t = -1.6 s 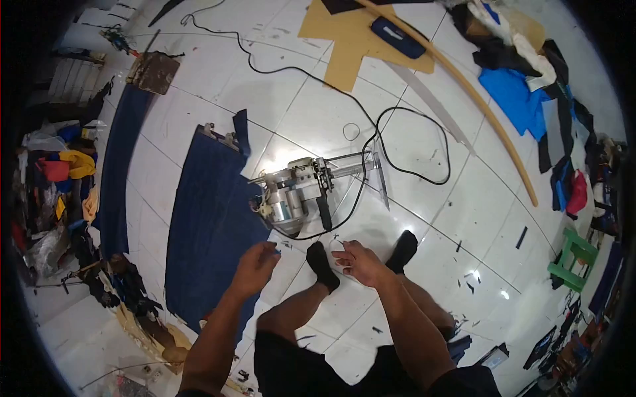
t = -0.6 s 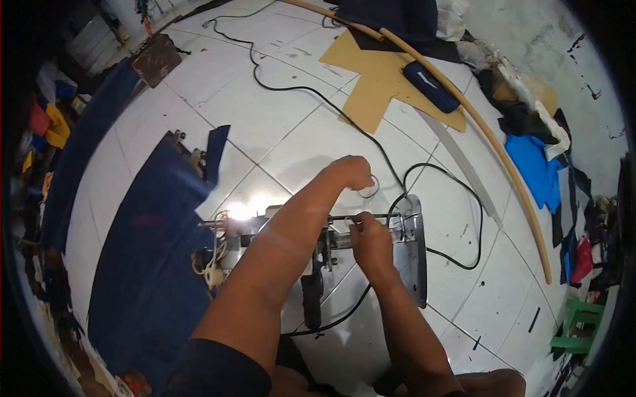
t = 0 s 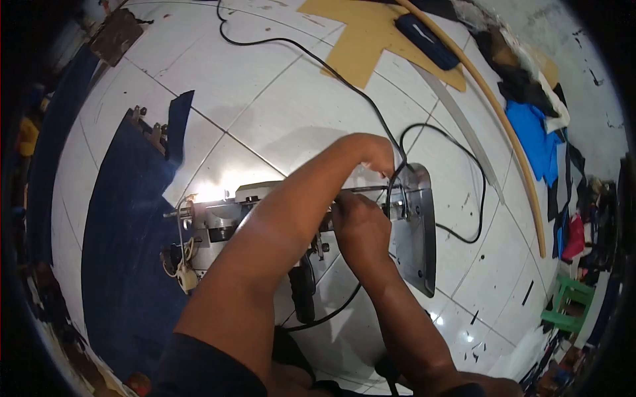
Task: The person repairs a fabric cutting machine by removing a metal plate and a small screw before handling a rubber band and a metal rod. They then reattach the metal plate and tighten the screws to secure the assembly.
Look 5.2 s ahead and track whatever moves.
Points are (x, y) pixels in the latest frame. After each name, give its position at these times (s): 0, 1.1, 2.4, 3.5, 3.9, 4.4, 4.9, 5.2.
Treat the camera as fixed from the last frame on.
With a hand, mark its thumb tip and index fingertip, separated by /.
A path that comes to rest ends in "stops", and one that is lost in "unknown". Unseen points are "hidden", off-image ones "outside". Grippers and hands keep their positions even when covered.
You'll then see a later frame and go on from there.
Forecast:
metal fabric cutting machine: (303, 226) (309, 224) (341, 259) (351, 252) (351, 246) (353, 243) (350, 240) (350, 239)
thin reddish-brown band: hidden hidden (329, 212) (327, 225) (326, 223) stops
left hand: (384, 180)/(383, 179) (383, 170)/(378, 169) (327, 193)/(327, 188) (308, 234)/(319, 206) (305, 229)/(319, 205) stops
right hand: (339, 207)/(340, 202) (324, 215)/(324, 204) (338, 226)/(342, 222) (326, 246)/(334, 234) (328, 246)/(335, 237) (338, 233)/(338, 233) (333, 232)/(338, 227) (332, 233)/(337, 228)

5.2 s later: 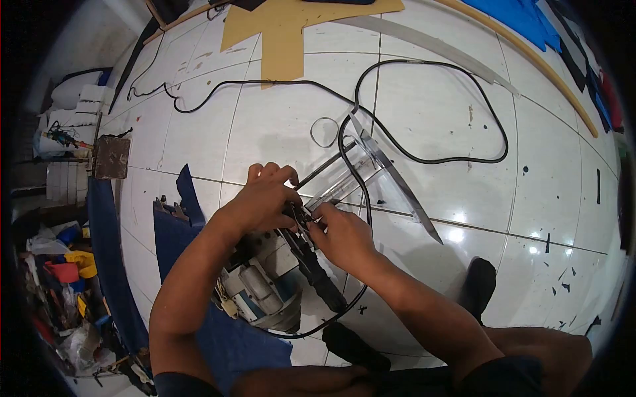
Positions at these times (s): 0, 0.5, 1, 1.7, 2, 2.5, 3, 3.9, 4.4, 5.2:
metal fabric cutting machine: (286, 235) (287, 237) (286, 238) (286, 238) (284, 242) (286, 242) (288, 245) (279, 244) stops
left hand: (289, 229)/(296, 207) (288, 227)/(295, 206) (288, 227)/(295, 205) (287, 228)/(295, 201) (290, 240)/(296, 206) (314, 256)/(273, 191) (311, 252)/(283, 192) stops
right hand: (313, 226)/(319, 219) (314, 227)/(320, 222) (317, 226)/(318, 225) (325, 240)/(322, 234) (325, 249)/(319, 232) (326, 251)/(322, 235) (327, 242)/(324, 234) (315, 244)/(315, 237) (315, 240)/(316, 236) (309, 231)/(312, 224)

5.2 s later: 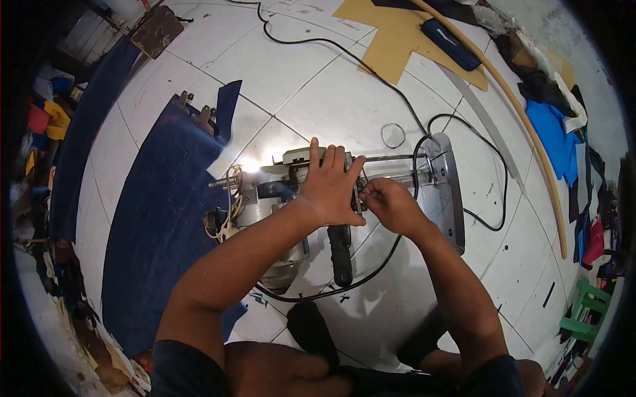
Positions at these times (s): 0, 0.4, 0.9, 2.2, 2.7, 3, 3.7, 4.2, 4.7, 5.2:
metal fabric cutting machine: (330, 198) (330, 198) (329, 198) (323, 196) (332, 198) (334, 197) (345, 196) (342, 196) stops
thin reddish-brown band: hidden hidden hidden hidden (368, 175) (368, 175) (368, 175) (368, 175) (367, 176) (361, 187)
small screw: hidden hidden hidden hidden (386, 183) (388, 192) (405, 264) (402, 262) hidden hidden
right hand: (366, 199)/(369, 195) (366, 199)/(370, 192) (366, 202)/(368, 193) (377, 191)/(379, 183) (383, 180)/(390, 181) (384, 196)/(390, 197) (403, 266)/(404, 266) (400, 262)/(404, 261) (371, 194)/(378, 187) (369, 204)/(369, 194)

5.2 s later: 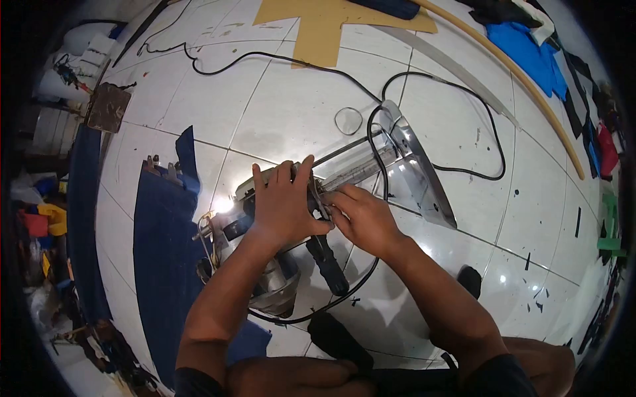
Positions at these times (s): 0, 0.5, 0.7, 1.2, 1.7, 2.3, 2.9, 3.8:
metal fabric cutting machine: (299, 212) (308, 213) (312, 211) (317, 212) (318, 208) (304, 210) (311, 212) (305, 214)
right hand: (332, 211)/(328, 201) (330, 203)/(331, 197) (331, 207)/(332, 200) (330, 204)/(331, 199) (337, 185)/(338, 178) (330, 143)/(329, 132) (330, 158)/(328, 148) (320, 197)/(321, 193)

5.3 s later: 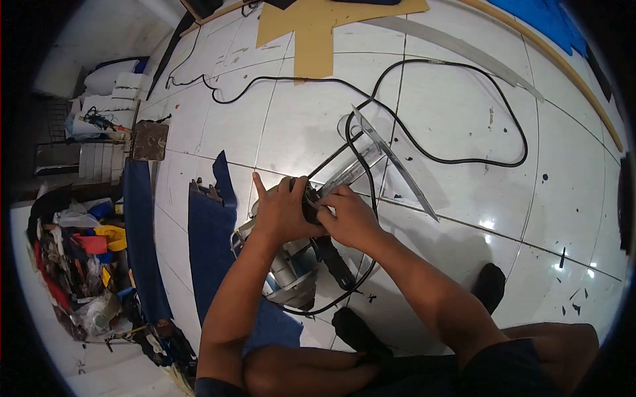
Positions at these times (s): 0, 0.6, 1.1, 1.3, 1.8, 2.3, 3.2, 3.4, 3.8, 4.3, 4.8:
left hand: (323, 233)/(300, 181) (303, 211)/(302, 179) (301, 202)/(306, 186) (301, 205)/(303, 188) (297, 206)/(295, 187) (299, 205)/(298, 184) (304, 199)/(299, 192) (304, 200)/(299, 190) (309, 199)/(304, 189) (310, 208)/(308, 197) (307, 212)/(308, 198)
right hand: (321, 211)/(319, 203) (327, 216)/(322, 211) (324, 205)/(324, 198) (318, 186)/(319, 179) (316, 186)/(316, 179) (315, 190)/(315, 179) (319, 189)/(318, 178) (319, 188)/(318, 178) (319, 193)/(318, 182) (318, 187)/(317, 183) (323, 184)/(321, 181)

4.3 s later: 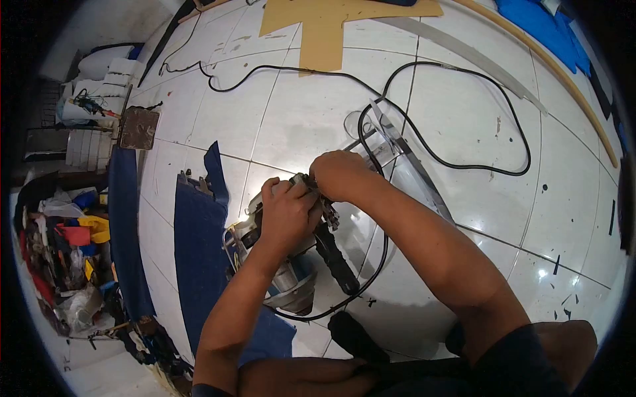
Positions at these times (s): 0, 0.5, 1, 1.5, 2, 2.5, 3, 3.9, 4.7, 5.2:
left hand: (316, 208)/(314, 195) (314, 212)/(315, 197) (317, 225)/(319, 210) (328, 233)/(296, 174) (333, 240)/(288, 173) (331, 232)/(291, 175) (326, 228)/(292, 174) (329, 235)/(298, 173) (324, 230)/(313, 180) (328, 230)/(315, 182)
right hand: (326, 185)/(324, 181) (333, 182)/(330, 178) (335, 221)/(332, 209) (332, 221)/(332, 215) (342, 219)/(338, 212) (341, 220)/(340, 217) (341, 234)/(334, 217) (338, 213)/(336, 217) (327, 207)/(331, 210) (328, 204)/(331, 209)

